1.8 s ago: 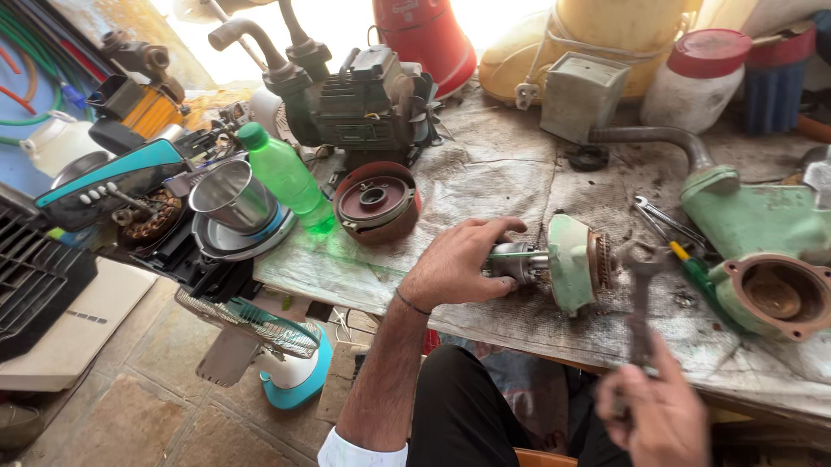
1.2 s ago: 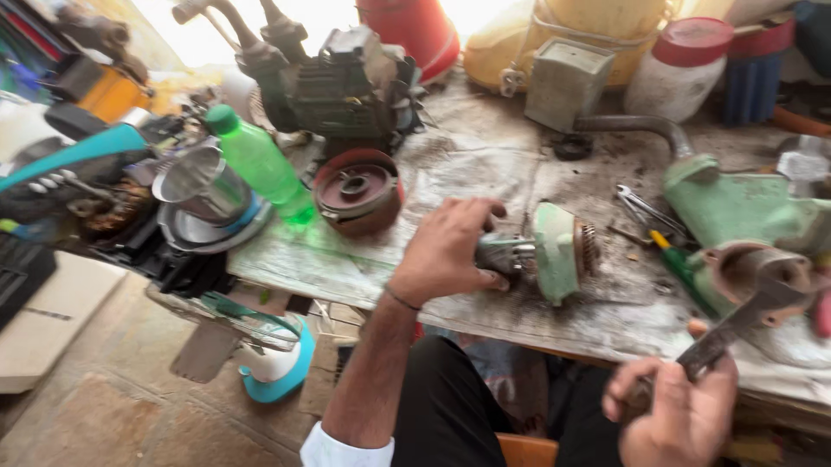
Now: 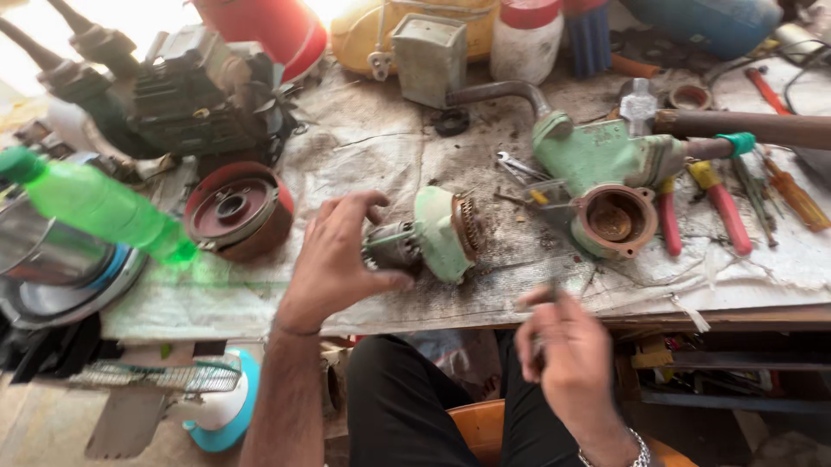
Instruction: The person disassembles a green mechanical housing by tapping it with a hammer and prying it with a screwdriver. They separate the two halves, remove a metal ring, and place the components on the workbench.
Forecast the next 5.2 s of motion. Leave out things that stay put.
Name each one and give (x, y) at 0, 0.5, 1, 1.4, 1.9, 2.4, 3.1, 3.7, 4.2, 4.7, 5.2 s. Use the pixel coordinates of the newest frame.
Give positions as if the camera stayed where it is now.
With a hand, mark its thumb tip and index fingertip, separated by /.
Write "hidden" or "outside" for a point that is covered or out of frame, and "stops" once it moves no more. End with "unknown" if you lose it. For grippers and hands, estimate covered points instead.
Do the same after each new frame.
large open-ended steel wrench: (551, 279) (554, 278) (601, 298) (506, 281) (502, 279) (509, 279) (592, 329) (589, 319) (561, 310) (506, 280) (503, 275)
right hand: (541, 304)/(519, 300) (541, 303)/(521, 305) (545, 318)/(529, 304) (515, 330)/(501, 314) (512, 337)/(526, 280) (524, 338)/(544, 283) (528, 326)/(536, 273) (536, 332)/(560, 280) (531, 331)/(546, 280) (515, 328)/(525, 273) (525, 330)/(544, 273)

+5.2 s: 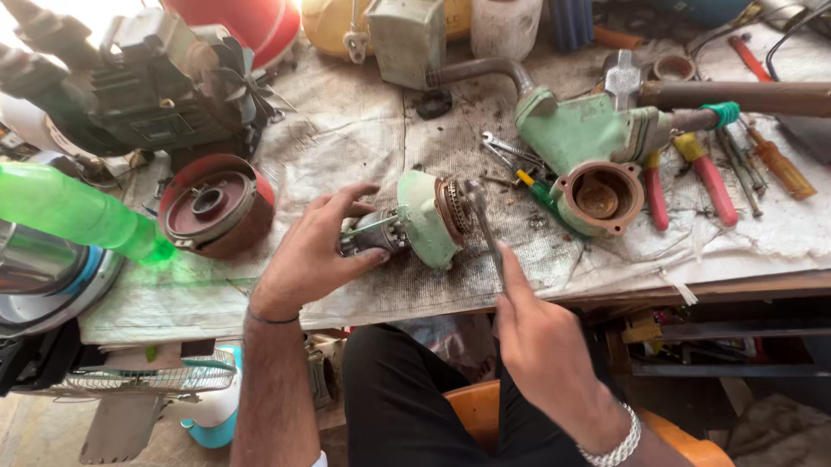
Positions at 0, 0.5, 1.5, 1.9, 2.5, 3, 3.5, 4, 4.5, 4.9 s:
large open-ended steel wrench: (495, 256) (568, 293) (569, 293) (523, 290) (501, 274) (622, 328) (565, 292) (509, 296) (518, 286) (617, 229)
left hand: (381, 260)/(373, 184) (383, 254)/(365, 187) (383, 252)/(371, 193) (384, 242)/(363, 180) (387, 255)/(364, 176) (389, 268)/(358, 171) (384, 250)/(358, 167) (387, 266)/(361, 163) (385, 260)/(359, 170) (390, 263)/(364, 174)
right hand: (519, 309)/(536, 251) (526, 310)/(537, 260) (524, 312)/(541, 255) (506, 315)/(514, 258) (513, 316)/(515, 265) (539, 312)/(561, 261) (539, 312)/(544, 262) (502, 329)/(493, 292) (498, 314)/(479, 284) (566, 270)/(566, 230)

